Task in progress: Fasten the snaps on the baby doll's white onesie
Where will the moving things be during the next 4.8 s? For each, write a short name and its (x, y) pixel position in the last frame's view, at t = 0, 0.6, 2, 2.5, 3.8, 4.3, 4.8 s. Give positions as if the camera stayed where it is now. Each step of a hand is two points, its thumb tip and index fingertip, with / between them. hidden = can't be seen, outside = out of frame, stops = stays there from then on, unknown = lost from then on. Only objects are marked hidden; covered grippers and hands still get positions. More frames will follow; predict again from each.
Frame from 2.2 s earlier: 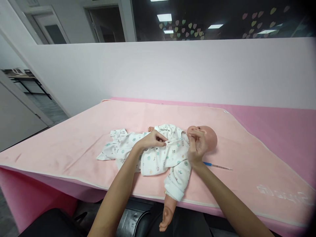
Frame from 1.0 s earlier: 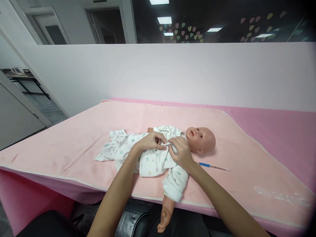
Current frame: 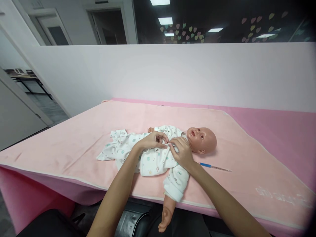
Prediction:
left hand: (168, 149)/(168, 144) (169, 147)/(171, 142) (167, 147)/(171, 140) (169, 147)/(171, 141) (167, 150)/(168, 146) (160, 153)/(160, 151) (156, 151)/(155, 150)
right hand: (171, 145)/(169, 145) (172, 143)/(171, 145) (171, 144)/(170, 145) (172, 144)/(170, 145) (171, 144)/(170, 146) (174, 143)/(171, 143) (160, 147)/(159, 149)

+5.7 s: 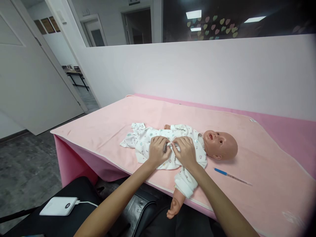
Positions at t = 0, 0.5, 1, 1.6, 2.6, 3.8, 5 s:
right hand: (174, 144)/(173, 144) (175, 143)/(174, 143) (175, 142)/(175, 143) (176, 142)/(175, 143) (180, 141)/(178, 140) (180, 140)/(177, 140) unknown

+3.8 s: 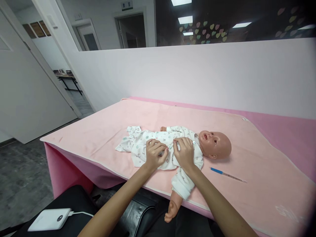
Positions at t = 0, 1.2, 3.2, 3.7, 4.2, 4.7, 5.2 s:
glass thermometer with blue end: (227, 174) (227, 174) (227, 174) (227, 174) (228, 182) (229, 172) (249, 144)

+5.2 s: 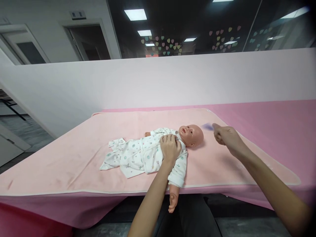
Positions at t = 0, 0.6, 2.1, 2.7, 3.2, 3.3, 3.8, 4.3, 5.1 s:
glass thermometer with blue end: (210, 127) (194, 137) (205, 157) stops
left hand: (177, 140)/(177, 139) (177, 141)/(178, 140) (174, 138)/(175, 136) (172, 137)/(172, 134) (172, 136)/(172, 134) (172, 137)/(172, 134) (159, 142)/(161, 140) (165, 143)/(166, 142) (165, 142)/(165, 142)
right hand: (212, 127)/(223, 138) (198, 130)/(210, 141) (178, 138)/(171, 132) (176, 137)/(173, 131) (176, 136)/(173, 133) (176, 136)/(173, 134) (178, 135)/(175, 133) (177, 135)/(174, 133) (168, 141)/(164, 140)

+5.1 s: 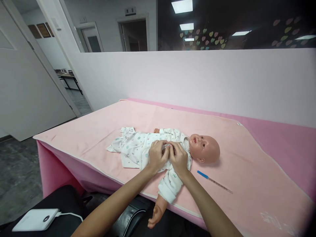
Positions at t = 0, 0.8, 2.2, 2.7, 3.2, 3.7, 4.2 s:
left hand: (168, 146)/(169, 145) (164, 148)/(166, 146) (155, 149)/(157, 148) (155, 148)/(156, 146) (153, 147)/(155, 143) (149, 149)/(155, 144) (179, 136)/(180, 134)

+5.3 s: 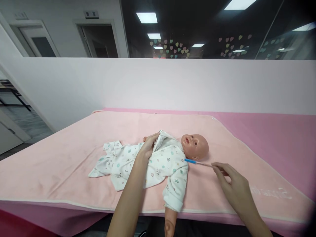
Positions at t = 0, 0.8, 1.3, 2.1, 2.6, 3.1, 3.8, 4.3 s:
left hand: (161, 133)/(163, 135) (157, 145)/(163, 137) (158, 133)/(158, 126) (164, 137)/(158, 142) (168, 137)/(158, 141) stops
right hand: (214, 169)/(211, 166) (173, 135)/(171, 137) (187, 142)/(183, 140) (207, 133)/(203, 134) (208, 134)/(205, 134) (206, 134)/(203, 134) stops

